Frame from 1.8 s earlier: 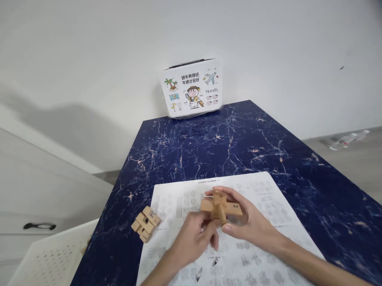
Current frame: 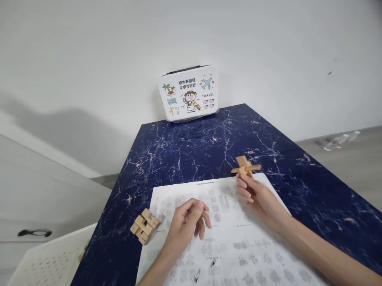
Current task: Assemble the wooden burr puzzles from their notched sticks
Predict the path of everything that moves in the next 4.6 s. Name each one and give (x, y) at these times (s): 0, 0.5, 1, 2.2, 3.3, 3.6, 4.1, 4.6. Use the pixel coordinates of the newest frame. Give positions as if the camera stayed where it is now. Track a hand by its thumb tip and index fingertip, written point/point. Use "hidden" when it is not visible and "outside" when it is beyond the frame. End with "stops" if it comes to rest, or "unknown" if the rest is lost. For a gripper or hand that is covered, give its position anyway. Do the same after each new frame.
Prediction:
brown wooden cross burr puzzle: (245, 168) (256, 170) stops
pale numbered wooden burr puzzle: (144, 226) (144, 226) (145, 227) (203, 212) (205, 207) (208, 211) (211, 214) (212, 216)
left hand: (203, 201)/(207, 214) (198, 201)/(201, 211) (156, 222)/(139, 209) (210, 234)/(205, 197) (202, 216)/(198, 192) (207, 223)/(205, 197) (215, 231)/(211, 202) (213, 229)/(220, 215)
right hand: (240, 173)/(244, 183) (234, 177)/(234, 189) (221, 194)/(228, 210) (216, 217)/(212, 201) (212, 226)/(212, 196) (210, 230)/(207, 197) (210, 234)/(212, 208) (210, 234)/(212, 210)

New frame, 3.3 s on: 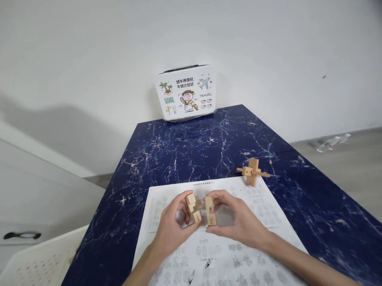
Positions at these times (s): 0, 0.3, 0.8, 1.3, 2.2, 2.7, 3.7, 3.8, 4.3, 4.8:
pale numbered wooden burr puzzle: (200, 210) (204, 214) (206, 218) (207, 219) (205, 217) (204, 219) (194, 208) (192, 207) (192, 206) (189, 201)
pale notched wooden stick: hidden hidden hidden hidden hidden hidden hidden hidden (208, 214) (215, 201)
left hand: (198, 218)/(193, 194) (202, 226)/(201, 199) (210, 234)/(207, 205) (209, 232)/(215, 217) (210, 230)/(209, 205) (213, 247)/(209, 205) (200, 233)/(194, 194) (199, 232)/(193, 192) (199, 229)/(193, 191) (199, 217)/(189, 189)
right hand: (207, 230)/(207, 199) (206, 233)/(202, 200) (205, 237)/(207, 211) (205, 238)/(207, 212) (207, 231)/(207, 203) (211, 211)/(209, 212) (209, 217)/(205, 210) (207, 228)/(198, 213) (207, 231)/(201, 202) (222, 193)/(208, 198)

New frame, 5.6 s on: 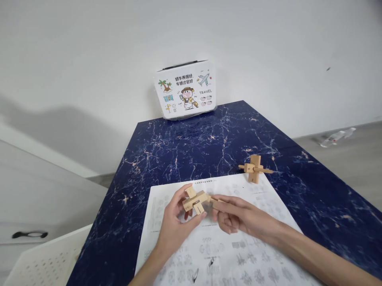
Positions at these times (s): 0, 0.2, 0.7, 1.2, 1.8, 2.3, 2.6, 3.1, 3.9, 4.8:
pale numbered wooden burr puzzle: (195, 201) (200, 207) (202, 209) (201, 209) (198, 206) (200, 208) (205, 216) (197, 202) (187, 197) (204, 210)
pale notched wooden stick: (214, 202) (215, 199) (224, 205) (223, 201) (214, 204) (217, 210) (218, 219) (219, 207) (213, 199) (219, 207)
left hand: (204, 212)/(193, 186) (209, 222)/(199, 192) (212, 228)/(202, 197) (212, 230)/(201, 199) (207, 221)/(197, 195) (210, 227)/(201, 195) (211, 245)/(209, 203) (196, 207)/(204, 201) (193, 203)/(190, 190) (209, 221)/(202, 201)
right hand: (215, 202)/(211, 213) (216, 201)/(204, 194) (212, 211)/(208, 209) (214, 209)/(208, 201) (216, 199)/(203, 212) (221, 211)/(210, 224) (219, 226)/(210, 235) (222, 198)/(206, 209) (220, 203)/(204, 194) (214, 211)/(219, 219)

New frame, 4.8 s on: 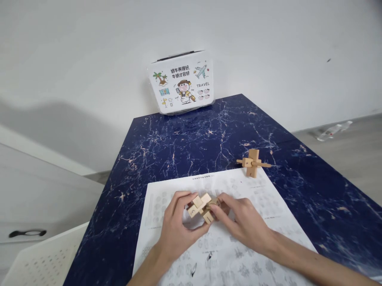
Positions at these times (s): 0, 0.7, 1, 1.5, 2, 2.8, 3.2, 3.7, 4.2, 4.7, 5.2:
pale numbered wooden burr puzzle: (201, 207) (201, 210) (200, 208) (198, 207) (198, 206) (203, 210) (202, 212) (191, 197) (195, 199) (197, 202) (200, 205)
pale notched wooden stick: (216, 203) (215, 206) (213, 204) (214, 201) (218, 202) (229, 211) (229, 213) (227, 202) (215, 198) (210, 199) (211, 203)
left hand: (206, 216)/(199, 197) (207, 218)/(197, 204) (208, 219)/(197, 203) (208, 218)/(195, 197) (211, 220)/(197, 200) (215, 234)/(206, 199) (215, 241)/(206, 200) (201, 211)/(192, 190) (207, 213)/(194, 190) (207, 214)/(195, 192) (209, 217)/(198, 195)
right hand: (210, 207)/(216, 214) (213, 209)/(217, 216) (211, 208)/(215, 214) (211, 204)/(217, 212) (211, 205)/(215, 213) (211, 210)/(206, 208) (209, 213)/(206, 211) (221, 188)/(214, 190) (212, 201)/(214, 202) (211, 203)/(216, 206) (212, 201)/(219, 209)

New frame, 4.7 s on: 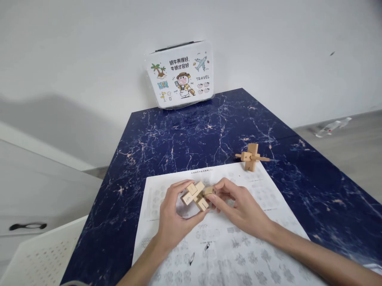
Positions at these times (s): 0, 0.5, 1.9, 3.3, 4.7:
pale numbered wooden burr puzzle: (195, 195) (197, 197) (199, 201) (201, 206) (229, 162)
pale notched wooden stick: (208, 192) (208, 196) (208, 200) hidden hidden
left hand: (204, 207)/(193, 185) (206, 210)/(195, 188) (206, 212)/(200, 190) (208, 220)/(203, 190) (193, 192)/(194, 198)
right hand: (208, 196)/(214, 199) (209, 194)/(217, 201) (211, 202)/(214, 196) (208, 194)/(209, 211) (217, 177)/(228, 193)

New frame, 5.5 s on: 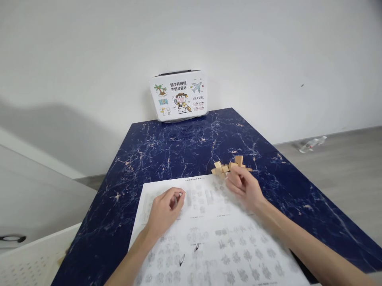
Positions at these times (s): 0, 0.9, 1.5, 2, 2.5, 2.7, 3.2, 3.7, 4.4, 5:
brown wooden cross burr puzzle: (238, 164) (239, 162) (194, 208) (191, 204) (192, 203) (193, 200) (195, 191) (193, 201) (191, 206) (193, 202)
brown notched wooden piece: hidden hidden hidden hidden hidden (191, 204) (174, 202) (171, 197) (172, 189) hidden
left hand: (183, 196)/(184, 197) (182, 197)/(184, 198) (199, 237)/(188, 185) (199, 228)/(193, 189) (202, 228)/(194, 191) (200, 218)/(199, 205) (175, 187)/(180, 194) (185, 205)/(182, 181) (199, 232)/(188, 188) (195, 225)/(187, 186)
right hand: (232, 166)/(241, 185) (246, 153)/(249, 157) (203, 197)/(205, 202) (202, 195)/(203, 200) (201, 194)/(203, 199) (202, 189)/(204, 196) (204, 184)/(206, 190) (202, 193)/(202, 196) (201, 196)/(201, 199) (205, 191)/(206, 195)

